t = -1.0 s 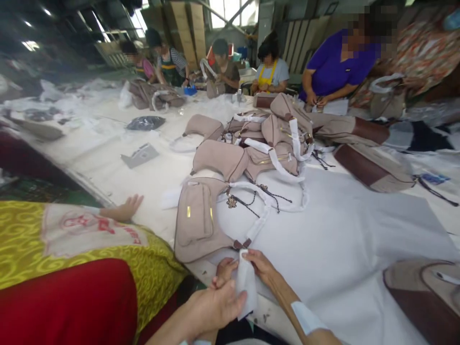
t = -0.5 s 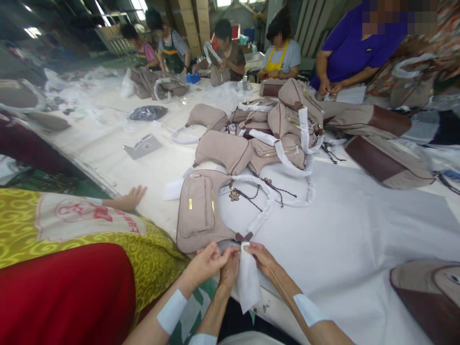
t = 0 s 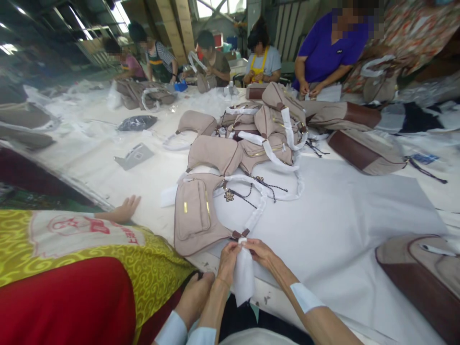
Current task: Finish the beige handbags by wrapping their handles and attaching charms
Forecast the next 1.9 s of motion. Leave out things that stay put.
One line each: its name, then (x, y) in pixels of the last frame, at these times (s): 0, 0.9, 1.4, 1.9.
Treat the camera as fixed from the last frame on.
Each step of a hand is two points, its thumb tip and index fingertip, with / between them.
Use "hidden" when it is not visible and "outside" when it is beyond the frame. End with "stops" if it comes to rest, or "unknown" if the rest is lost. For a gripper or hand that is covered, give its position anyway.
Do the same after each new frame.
white wrapping sheet: (244, 275) (247, 264) (259, 269) (264, 273)
left hand: (231, 243)/(232, 246) (233, 242)/(241, 247) (242, 253)/(240, 246) (246, 243)/(245, 245)
right hand: (243, 245)/(242, 245) (241, 262)/(243, 251) (271, 249)/(268, 251) (369, 322)/(350, 298)

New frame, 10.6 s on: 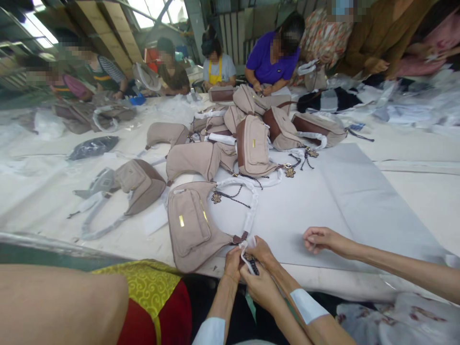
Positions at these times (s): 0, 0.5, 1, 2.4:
white wrapping sheet: (248, 255) (251, 259) (262, 266) (269, 263)
right hand: (263, 233)/(260, 238) (290, 289)/(262, 255) (265, 264)/(264, 252) (295, 301)/(296, 305)

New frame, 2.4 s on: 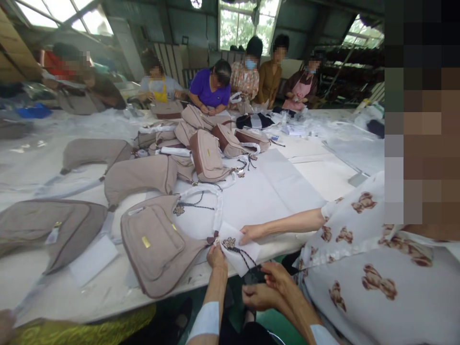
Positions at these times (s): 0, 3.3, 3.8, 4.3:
white wrapping sheet: (239, 248) (221, 255) (229, 266) (237, 260)
right hand: (261, 263)/(263, 267) (226, 255)/(230, 259) (246, 217)/(239, 217) (255, 212)/(245, 211)

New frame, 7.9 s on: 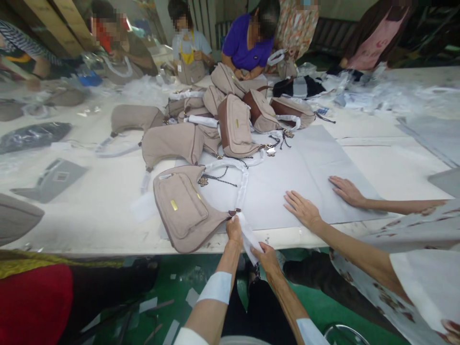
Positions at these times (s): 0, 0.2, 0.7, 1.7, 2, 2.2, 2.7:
right hand: (252, 248)/(250, 248) (252, 243)/(256, 225) (246, 233)/(241, 228) (283, 208)/(274, 199) (301, 200)/(292, 190) stops

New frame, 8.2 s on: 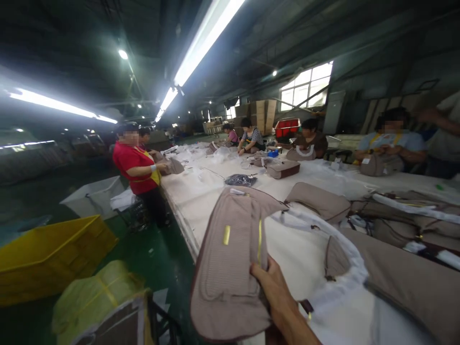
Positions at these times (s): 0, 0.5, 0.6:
beige handbag with gold plate: (236, 254) (179, 182) (181, 181)
right hand: (252, 258)/(250, 245) (185, 184)/(188, 183) (186, 182)/(189, 181)

